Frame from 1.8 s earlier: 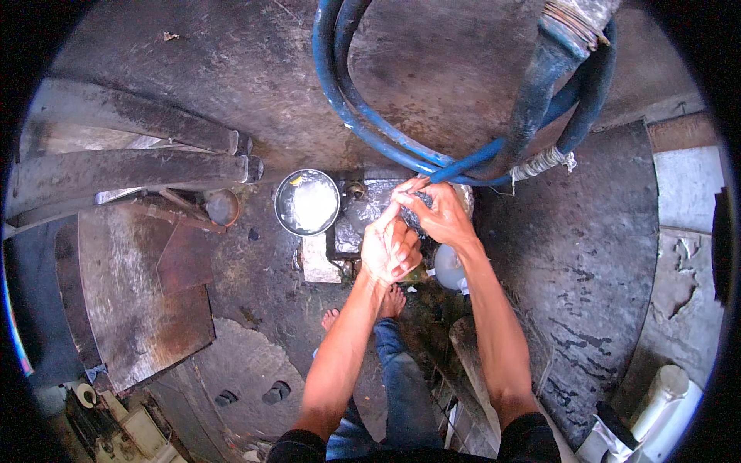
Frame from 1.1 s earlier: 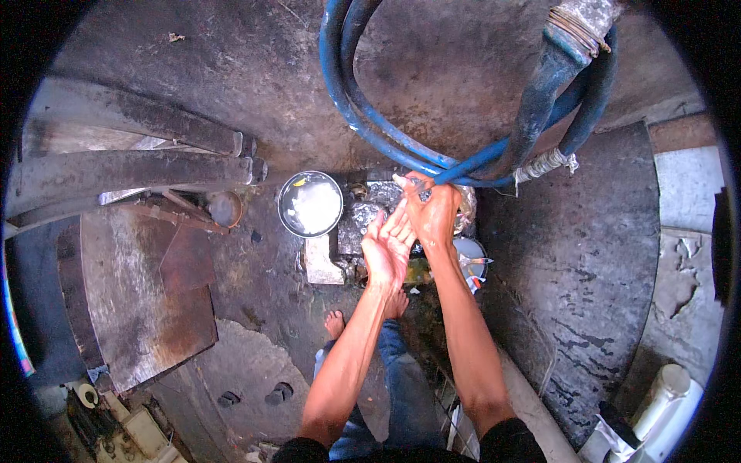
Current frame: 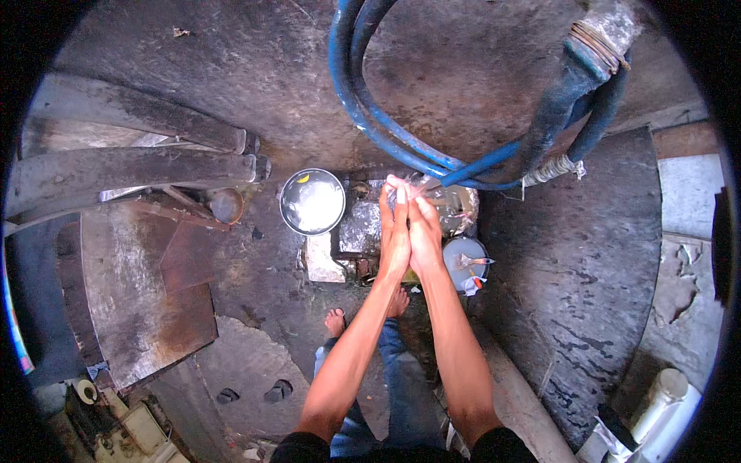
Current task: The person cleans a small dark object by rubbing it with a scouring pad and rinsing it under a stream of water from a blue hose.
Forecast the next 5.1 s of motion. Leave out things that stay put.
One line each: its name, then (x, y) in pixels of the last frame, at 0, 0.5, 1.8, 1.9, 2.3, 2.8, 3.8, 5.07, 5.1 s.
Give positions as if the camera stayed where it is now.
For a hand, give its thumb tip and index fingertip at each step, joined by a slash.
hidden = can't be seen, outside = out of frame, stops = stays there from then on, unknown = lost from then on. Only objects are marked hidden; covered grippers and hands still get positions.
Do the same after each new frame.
dark steel-wool scouring pad: (394, 199) (398, 198) (397, 202) (396, 204) hidden hidden (386, 218) (387, 180) (398, 185)
left hand: (394, 196)/(398, 183) (388, 173)/(414, 175) (391, 182)/(414, 181) (385, 176)/(411, 175) (393, 175)/(417, 182) (399, 170)/(417, 177) (370, 195)/(385, 195) (401, 170)/(405, 168) (409, 177)/(411, 174)
right hand: (408, 196)/(397, 182) (405, 212)/(410, 200) (403, 222)/(406, 199) (401, 229)/(402, 205) (409, 209)/(415, 180) (415, 201)/(414, 188) (442, 179)/(414, 158) (396, 167)/(406, 148) (402, 166)/(412, 147)

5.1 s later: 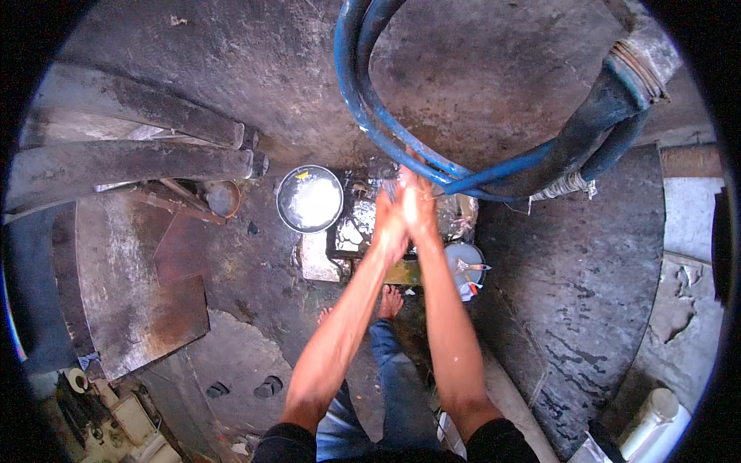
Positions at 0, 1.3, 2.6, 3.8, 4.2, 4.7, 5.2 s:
dark steel-wool scouring pad: (390, 189) (373, 199) (382, 201) (387, 193) (403, 209) (398, 196) (426, 208)
left hand: (402, 181)/(404, 177) (411, 202)/(408, 196) (400, 197)/(406, 189) (410, 185)/(402, 176) (426, 201)/(416, 188) (420, 188)/(407, 179) (403, 172)/(423, 164)
right hand: (395, 169)/(406, 150) (418, 207)/(422, 203) (415, 201)/(419, 199) (406, 203)/(408, 187) (420, 192)/(417, 198) (418, 173)/(413, 178) (407, 188)/(410, 170)

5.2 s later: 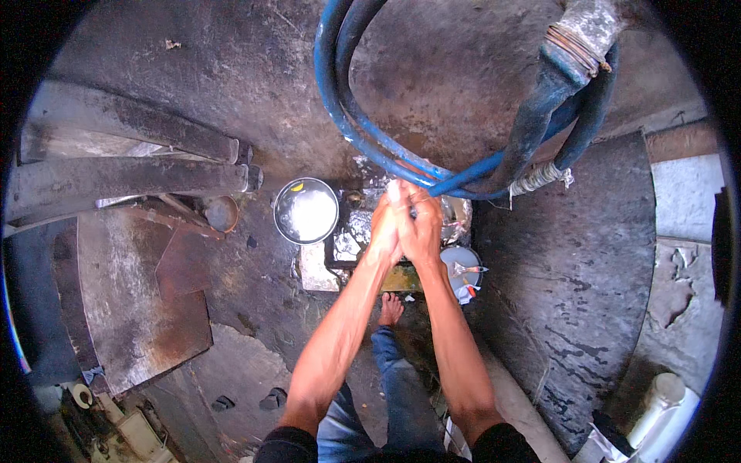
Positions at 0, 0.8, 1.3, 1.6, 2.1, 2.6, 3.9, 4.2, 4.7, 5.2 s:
dark steel-wool scouring pad: (412, 212) (411, 220) (411, 224) (409, 233) (405, 226) (421, 218) (412, 227) (422, 214) (429, 227) (429, 214)
left hand: (388, 177)/(409, 169) (337, 219)/(381, 208) (320, 218)/(369, 200) (321, 215)/(370, 197) (351, 196)/(364, 201) (381, 205)/(374, 191) (378, 211)/(365, 192) (377, 214)/(366, 197) (359, 191)/(376, 198) (368, 203)/(379, 209)
right hand: (393, 193)/(395, 175) (392, 178)/(385, 174) (420, 201)/(407, 203) (416, 207)/(404, 211) (413, 219)/(408, 208) (400, 212)/(399, 202) (397, 214)/(398, 202) (405, 204)/(410, 198) (424, 208)/(426, 202) (415, 205)/(417, 195)

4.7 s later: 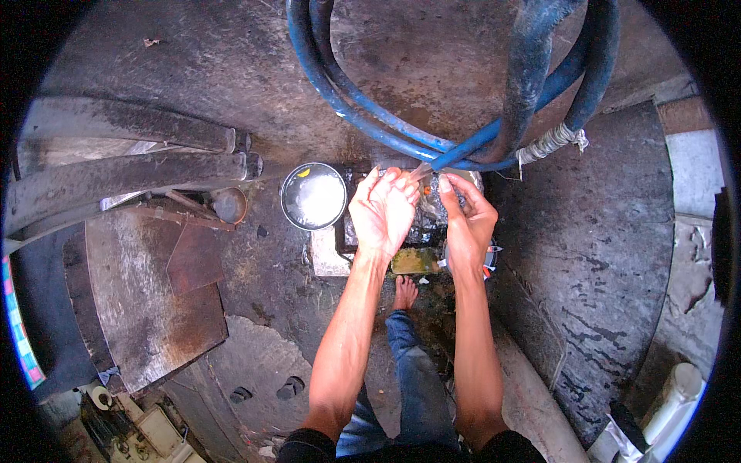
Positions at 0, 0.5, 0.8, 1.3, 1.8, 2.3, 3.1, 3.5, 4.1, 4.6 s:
dark steel-wool scouring pad: (449, 205) (448, 190) (428, 195) (434, 185) (452, 193) (438, 193) (442, 201) (443, 202) (448, 200) (436, 219)
left hand: (375, 168)/(393, 175) (385, 181)/(396, 186) (402, 193)/(404, 179) (403, 199)/(405, 184) (402, 191)/(402, 179) (401, 173)/(401, 161) (399, 171)/(403, 159) (398, 173)/(402, 160) (415, 187)/(413, 175) (405, 188)/(411, 179)
right hand: (443, 184)/(445, 179) (433, 182)/(435, 172) (417, 185)/(418, 174) (417, 183)/(415, 175) (429, 179)/(434, 172) (419, 184)/(421, 175) (415, 193)/(417, 178) (417, 194)/(417, 181) (423, 190)/(426, 182) (419, 196)/(414, 182)

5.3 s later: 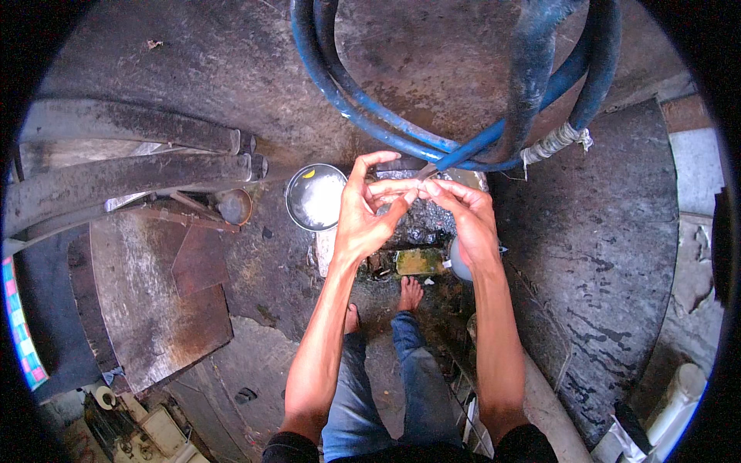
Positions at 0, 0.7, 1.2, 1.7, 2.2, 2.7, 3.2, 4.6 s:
dark steel-wool scouring pad: (442, 218) (435, 217) (440, 218) (438, 223) (429, 217) (425, 223) (434, 211) (435, 224)
left hand: (412, 194)/(396, 158) (416, 195)/(386, 163) (419, 192)/(380, 157) (417, 189)/(382, 152) (413, 178)/(420, 174) (413, 170)/(425, 173) (396, 167)/(433, 164) (413, 167)/(428, 168)
right hand: (430, 187)/(422, 184) (431, 189)/(426, 175) (430, 194)/(429, 178) (426, 197)/(425, 181) (438, 190)/(423, 176) (427, 196)/(417, 176) (439, 189)/(426, 173) (451, 200)/(432, 178)

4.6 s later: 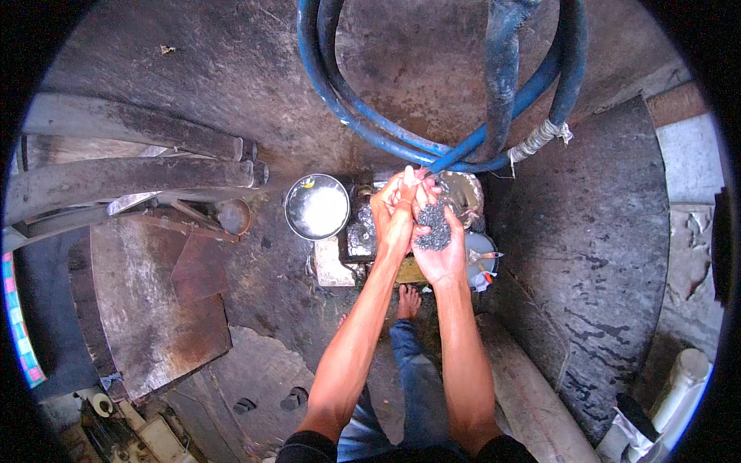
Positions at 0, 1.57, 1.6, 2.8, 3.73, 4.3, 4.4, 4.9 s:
dark steel-wool scouring pad: (433, 227) (454, 203) (454, 202) hidden (356, 189) (381, 190) (386, 190) (410, 191)
left hand: (412, 172)/(426, 173) (429, 196)/(438, 180) (427, 196)/(432, 177) (390, 182)/(405, 209) (342, 164)/(355, 180) (415, 209)/(421, 188) (414, 207)/(424, 187) (422, 201)/(415, 189)
right hand: (448, 204)/(430, 183) (464, 181)/(450, 182) (466, 181)/(450, 182) (456, 169)/(441, 152) (412, 217)/(405, 176) (403, 238)/(398, 217) (406, 243)/(397, 218) (400, 252)/(393, 228)

